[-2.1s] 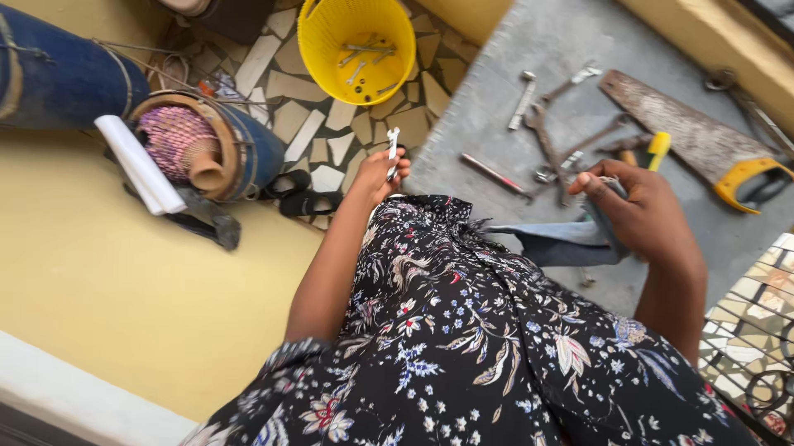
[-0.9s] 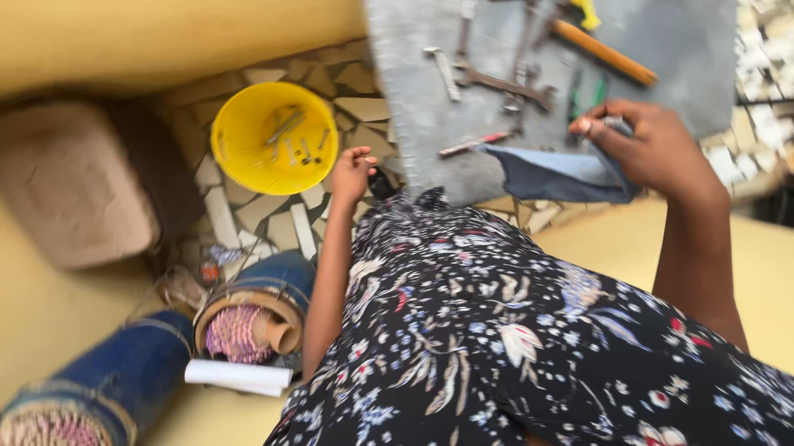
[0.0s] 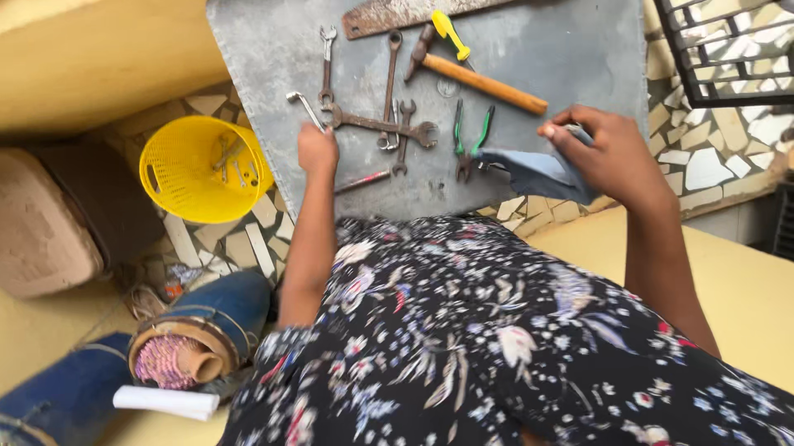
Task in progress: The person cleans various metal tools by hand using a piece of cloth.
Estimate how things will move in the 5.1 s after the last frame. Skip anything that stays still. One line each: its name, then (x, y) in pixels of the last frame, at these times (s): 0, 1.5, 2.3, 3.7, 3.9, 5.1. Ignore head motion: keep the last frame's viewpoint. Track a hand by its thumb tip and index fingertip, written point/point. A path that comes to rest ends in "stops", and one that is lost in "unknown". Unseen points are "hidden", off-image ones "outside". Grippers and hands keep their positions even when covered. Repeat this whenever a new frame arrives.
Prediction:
blue denim cloth: (546, 171) (476, 41) (483, 107) (472, 148) (506, 137) (472, 135)
silver L-shaped socket wrench: (309, 111) (476, 29) (442, 116) (443, 110) (457, 107) (464, 55)
left hand: (333, 111)/(316, 115) (480, 100)/(465, 83) (403, 138)/(396, 178) (420, 119)/(416, 167) (438, 132)/(427, 153) (467, 107)/(439, 89)
right hand: (549, 133)/(553, 131) (467, 52)/(463, 58) (516, 25)/(453, 21) (478, 97)/(458, 44) (489, 86)/(472, 69) (470, 51)/(445, 43)

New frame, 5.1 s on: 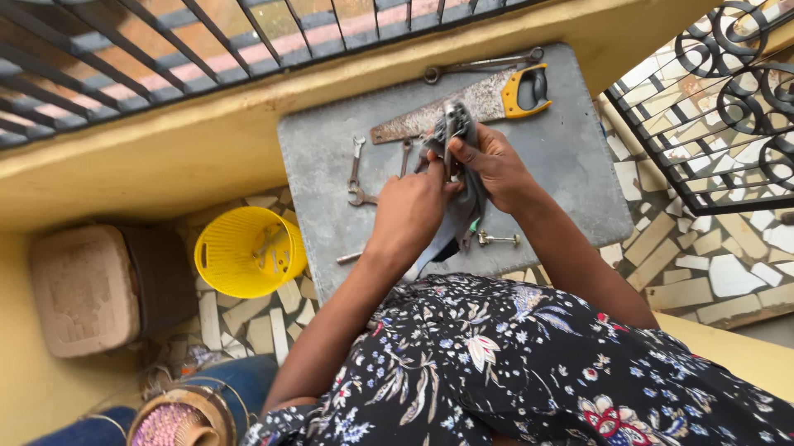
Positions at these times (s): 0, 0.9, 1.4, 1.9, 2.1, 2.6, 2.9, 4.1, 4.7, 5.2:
blue denim cloth: (457, 198) (457, 218) (412, 221) (343, 205) (327, 205) (347, 243) (352, 246) (445, 234) (463, 251) (459, 236)
silver L-shaped socket wrench: (449, 141) (432, 162) (391, 196) (327, 221) (301, 231) (238, 254) (216, 265) hidden (241, 258) (241, 258)
large rusty open-ended spanner: (376, 201) (376, 201) (376, 201) (376, 201) (376, 201) (376, 201) (376, 201) (376, 201) (376, 201) (336, 193)
left hand: (454, 180)/(435, 167) (409, 137)/(407, 157) (349, 163)/(354, 187) (301, 163)/(313, 182) (284, 179)/(297, 199) (101, 279)/(145, 282) (164, 276)/(172, 289) (259, 241)/(262, 231) (370, 189)/(370, 195) (353, 165)/(355, 186)
right hand: (453, 138)/(439, 135) (442, 173)/(425, 165) (385, 216)/(394, 224) (349, 213)/(337, 181) (317, 214)/(308, 196) (339, 221)/(335, 201) (350, 217)/(353, 197) (449, 193)/(470, 172) (470, 224)/(484, 208) (460, 234)/(473, 213)

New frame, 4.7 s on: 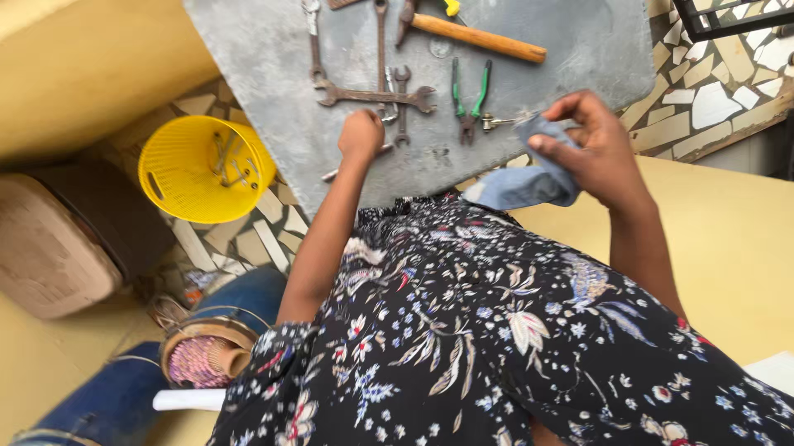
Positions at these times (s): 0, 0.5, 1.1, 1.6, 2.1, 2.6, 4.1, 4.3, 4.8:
blue denim cloth: (527, 177) (522, 159) (517, 145) (454, 95) (492, 52) (436, 172) (586, 84) (438, 186) (511, 115)
large rusty open-ended spanner: (375, 97) (332, 108) (341, 132) (411, 98) (394, 153) (387, 150) (395, 113) (396, 76) (385, 93)
left hand: (385, 101)/(384, 108) (362, 72)/(364, 99) (360, 135)/(370, 126) (378, 138)/(413, 146) (389, 206)/(404, 196) (386, 202)/(384, 193) (401, 160)/(404, 145) (390, 149)/(402, 125) (309, 153)/(392, 121)
right hand: (537, 143)/(555, 118) (525, 156)/(539, 126) (531, 114)/(545, 71) (413, 155)/(395, 128) (480, 57)/(479, 41) (424, 70)/(413, 40) (409, 107)/(408, 86) (405, 143)/(402, 124) (389, 168)/(373, 160)

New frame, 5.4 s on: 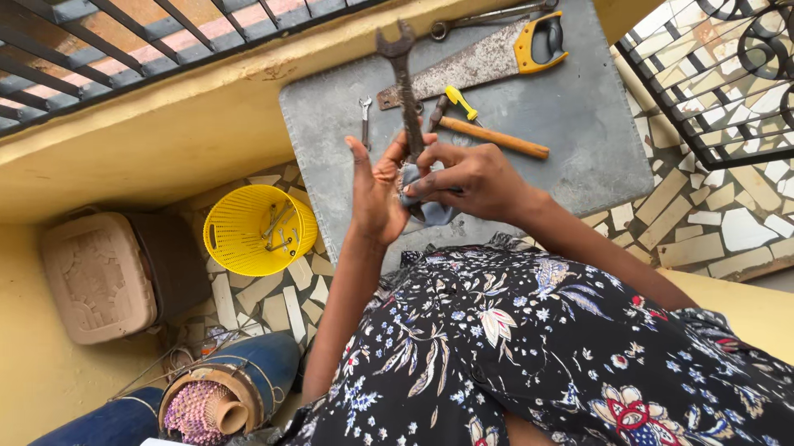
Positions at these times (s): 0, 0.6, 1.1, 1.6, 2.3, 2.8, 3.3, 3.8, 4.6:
blue denim cloth: (428, 201) (437, 99) (423, 200) (473, 180) (409, 167) (433, 187) (503, 177) (514, 176) (481, 155)
large rusty open-ended spanner: (408, 109) (364, 101) (376, 100) (359, 74) (369, 65) (342, 61) (369, 82) (392, 122) (444, 152)
left hand: (343, 141)/(424, 128) (359, 126)/(371, 98) (353, 139)/(382, 105) (372, 127)/(362, 61) (367, 100)/(368, 49) (340, 95)/(339, 37) (381, 134)/(375, 83) (401, 167)/(383, 128) (406, 178)/(433, 161)
right hand: (425, 200)/(410, 195) (415, 119)/(410, 95) (388, 116)/(390, 99) (433, 162)/(427, 144) (397, 167)/(385, 144) (414, 177)/(407, 160) (476, 151)/(473, 124) (497, 139)/(496, 116) (475, 84)/(480, 63)

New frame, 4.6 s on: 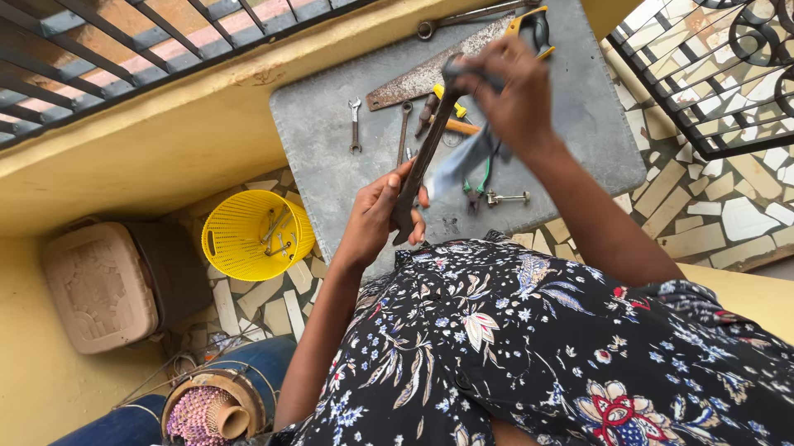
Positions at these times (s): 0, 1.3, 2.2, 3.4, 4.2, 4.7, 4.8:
blue denim cloth: (465, 151) (522, 126) (495, 127) (548, 68) (499, 99) (469, 155) (470, 151)
large rusty open-ended spanner: (428, 149) (408, 136) (438, 147) (433, 151) (437, 142) (448, 143) (447, 143)
left hand: (390, 176)/(418, 159) (409, 177)/(410, 149) (418, 196)/(421, 165) (408, 190)/(422, 152) (408, 195)/(418, 154) (404, 197)/(431, 151) (412, 196)/(431, 151)
right hand: (456, 80)/(460, 58) (511, 81)/(522, 60) (490, 54)/(488, 29) (425, 99)/(436, 83) (500, 24)/(497, 29) (469, 72)/(468, 88) (473, 66)/(468, 83)

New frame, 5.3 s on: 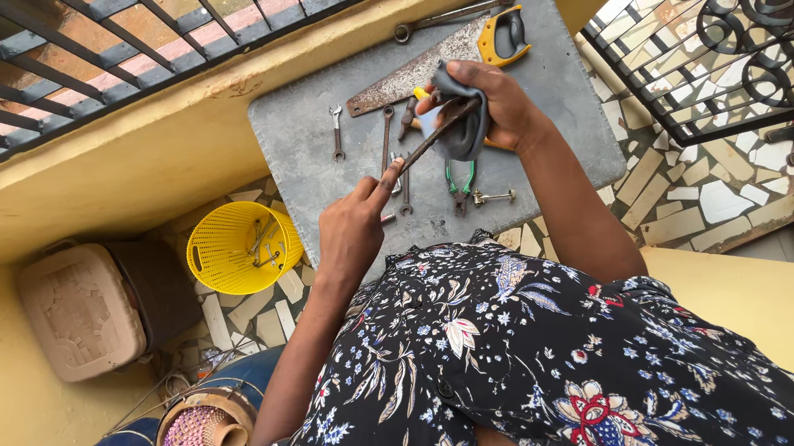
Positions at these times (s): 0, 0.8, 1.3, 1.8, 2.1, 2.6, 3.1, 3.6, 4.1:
blue denim cloth: (459, 119) (478, 143) (481, 169) (460, 148) (447, 158) (452, 151) (480, 156) (457, 151) (458, 138)
large rusty open-ended spanner: (416, 154) (417, 186) (396, 185) (399, 184) (398, 186) (400, 189) (384, 169) (397, 179) (404, 182)
left hand: (376, 204)/(398, 159) (394, 228)/(403, 199) (374, 227)/(382, 198) (377, 229)/(387, 200) (376, 227)/(388, 200) (387, 223)/(394, 201) (366, 212)/(373, 182) (375, 222)/(383, 189) (388, 214)/(398, 191)
right hand: (459, 67)/(435, 85) (471, 80)/(467, 63) (449, 151)/(436, 123) (437, 146)/(447, 132) (430, 144)/(442, 121) (425, 149)/(439, 125) (494, 75)/(491, 64) (439, 132)/(440, 120) (439, 125)/(443, 110)

